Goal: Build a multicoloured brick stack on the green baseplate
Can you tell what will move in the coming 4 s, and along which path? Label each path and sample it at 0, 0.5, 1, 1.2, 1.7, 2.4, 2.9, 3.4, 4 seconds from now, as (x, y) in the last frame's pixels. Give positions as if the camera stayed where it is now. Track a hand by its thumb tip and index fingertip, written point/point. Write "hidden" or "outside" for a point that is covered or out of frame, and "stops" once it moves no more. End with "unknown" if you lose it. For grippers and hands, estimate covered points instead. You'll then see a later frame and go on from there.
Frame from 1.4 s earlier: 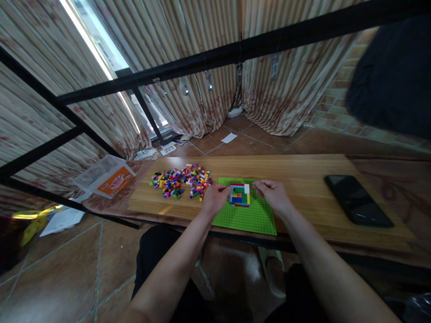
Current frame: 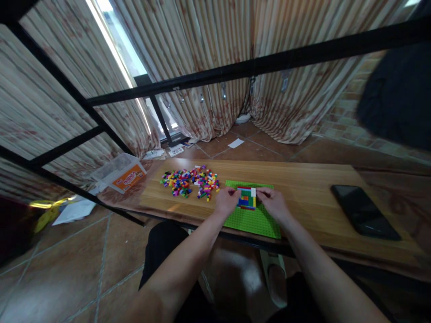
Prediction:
blue brick: hidden hidden hidden hidden hidden (224, 198) (240, 206) (265, 191) (247, 193)
left hand: (239, 191)/(237, 195) (207, 199)/(208, 199) (175, 187)/(176, 183) (176, 186)/(178, 181) (183, 185)/(184, 181) (229, 202)/(224, 199) (242, 207)/(239, 213) (234, 201)/(231, 197) (234, 196)/(234, 192)
right hand: (257, 192)/(252, 192) (257, 193)/(252, 194) (259, 195)/(255, 196) (259, 196)/(255, 196) (257, 196)/(253, 195) (259, 188)/(254, 187) (241, 209)/(236, 211) (262, 192)/(261, 190) (250, 194)/(248, 194)

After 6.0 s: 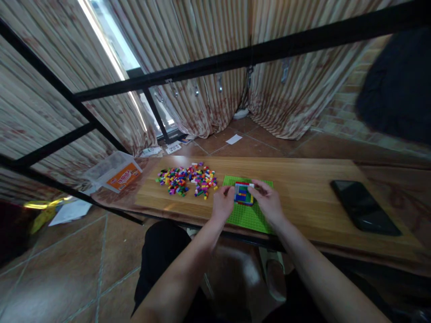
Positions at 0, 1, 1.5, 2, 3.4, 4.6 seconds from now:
left hand: (233, 188)/(235, 191) (194, 198)/(194, 192) (199, 196)/(200, 194) (195, 197)/(197, 192) (235, 191)/(235, 191) (238, 194)/(239, 192)
right hand: (252, 187)/(252, 181) (258, 184)/(256, 186) (257, 186)/(256, 186) (256, 186)/(255, 186) (262, 182)/(260, 180) (252, 196)/(250, 190)

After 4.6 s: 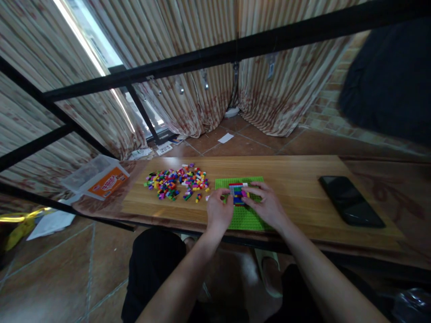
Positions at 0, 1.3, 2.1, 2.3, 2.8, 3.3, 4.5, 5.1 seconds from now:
left hand: (230, 196)/(231, 193) (237, 202)/(240, 195) (243, 195)/(245, 193) (242, 195)/(244, 193) (238, 191)/(239, 188) (237, 191)/(238, 187) (183, 192)/(185, 189) (197, 190)/(200, 188)
right hand: (244, 197)/(242, 190) (248, 192)/(246, 196) (250, 192)/(245, 193) (249, 193)/(243, 193) (246, 191)/(246, 192) (244, 190)/(248, 191) (253, 186)/(254, 190) (251, 184)/(252, 189)

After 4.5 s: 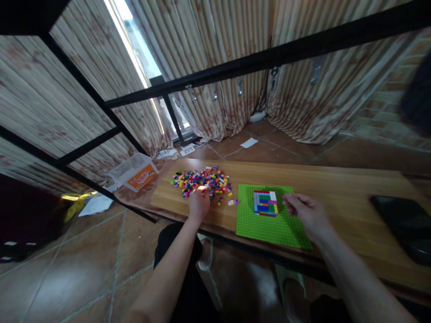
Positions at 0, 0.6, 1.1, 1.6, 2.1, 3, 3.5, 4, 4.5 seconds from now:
pink brick: hidden (218, 188) (270, 205) stops
left hand: (206, 193)/(208, 189) (221, 192)/(223, 191) (266, 208)/(269, 206) (260, 210)/(263, 205) (271, 217)/(269, 204) (271, 218)/(267, 201) (265, 224)/(268, 202) (217, 197)/(216, 191) (215, 190)/(217, 187)
right hand: (283, 195)/(283, 200) (281, 193)/(281, 199) (273, 210)/(269, 206) (275, 205)/(273, 205) (273, 204)/(274, 203) (272, 198)/(274, 202) (272, 199)/(274, 202) (275, 198)/(274, 204) (276, 199)/(274, 205)

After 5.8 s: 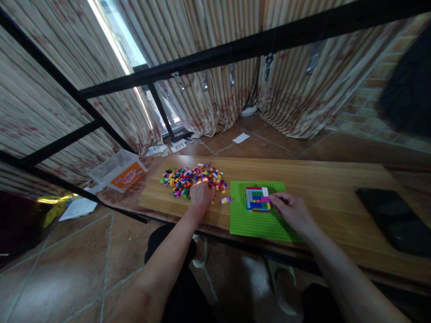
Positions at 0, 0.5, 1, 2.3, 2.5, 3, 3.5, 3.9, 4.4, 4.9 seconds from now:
left hand: (211, 186)/(209, 185) (213, 184)/(208, 181) (212, 185)/(210, 179) (256, 198)/(262, 195) (256, 199)/(261, 196) (252, 200)/(256, 193) (250, 196)/(246, 188) (250, 196)/(245, 187) (210, 204)/(209, 199) (200, 202)/(197, 195)
right hand: (269, 196)/(267, 201) (268, 196)/(265, 201) (268, 195)/(265, 201) (269, 196)/(264, 200) (269, 196)/(264, 200) (261, 196)/(262, 197) (259, 196)/(262, 197) (259, 195)/(262, 197) (272, 191)/(267, 198) (269, 195)/(267, 199)

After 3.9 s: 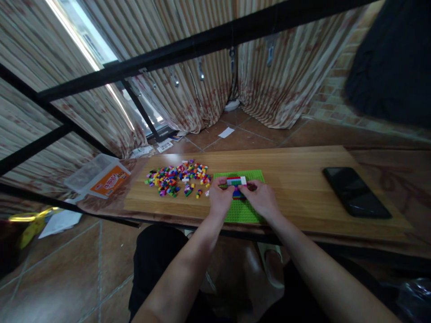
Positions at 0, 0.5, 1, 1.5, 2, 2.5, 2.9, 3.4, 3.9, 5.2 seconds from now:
red brick: hidden hidden hidden hidden hidden hidden hidden (174, 176) (232, 190) (234, 190)
left hand: (232, 187)/(227, 179) (196, 199)/(194, 195) (187, 199)/(183, 192) (187, 196)/(186, 193) (166, 183)/(168, 178) (172, 183)/(178, 180) (173, 183)/(178, 181) (176, 176)/(178, 175) (232, 195)/(230, 194) (229, 192)/(229, 193)
right hand: (240, 185)/(244, 186) (251, 179)/(248, 187) (250, 184)/(249, 188) (250, 184)/(250, 189) (250, 185)/(250, 189) (250, 185)/(250, 190) (249, 184)/(248, 191) (248, 183)/(246, 189) (246, 185)/(243, 185) (243, 189)/(242, 188)

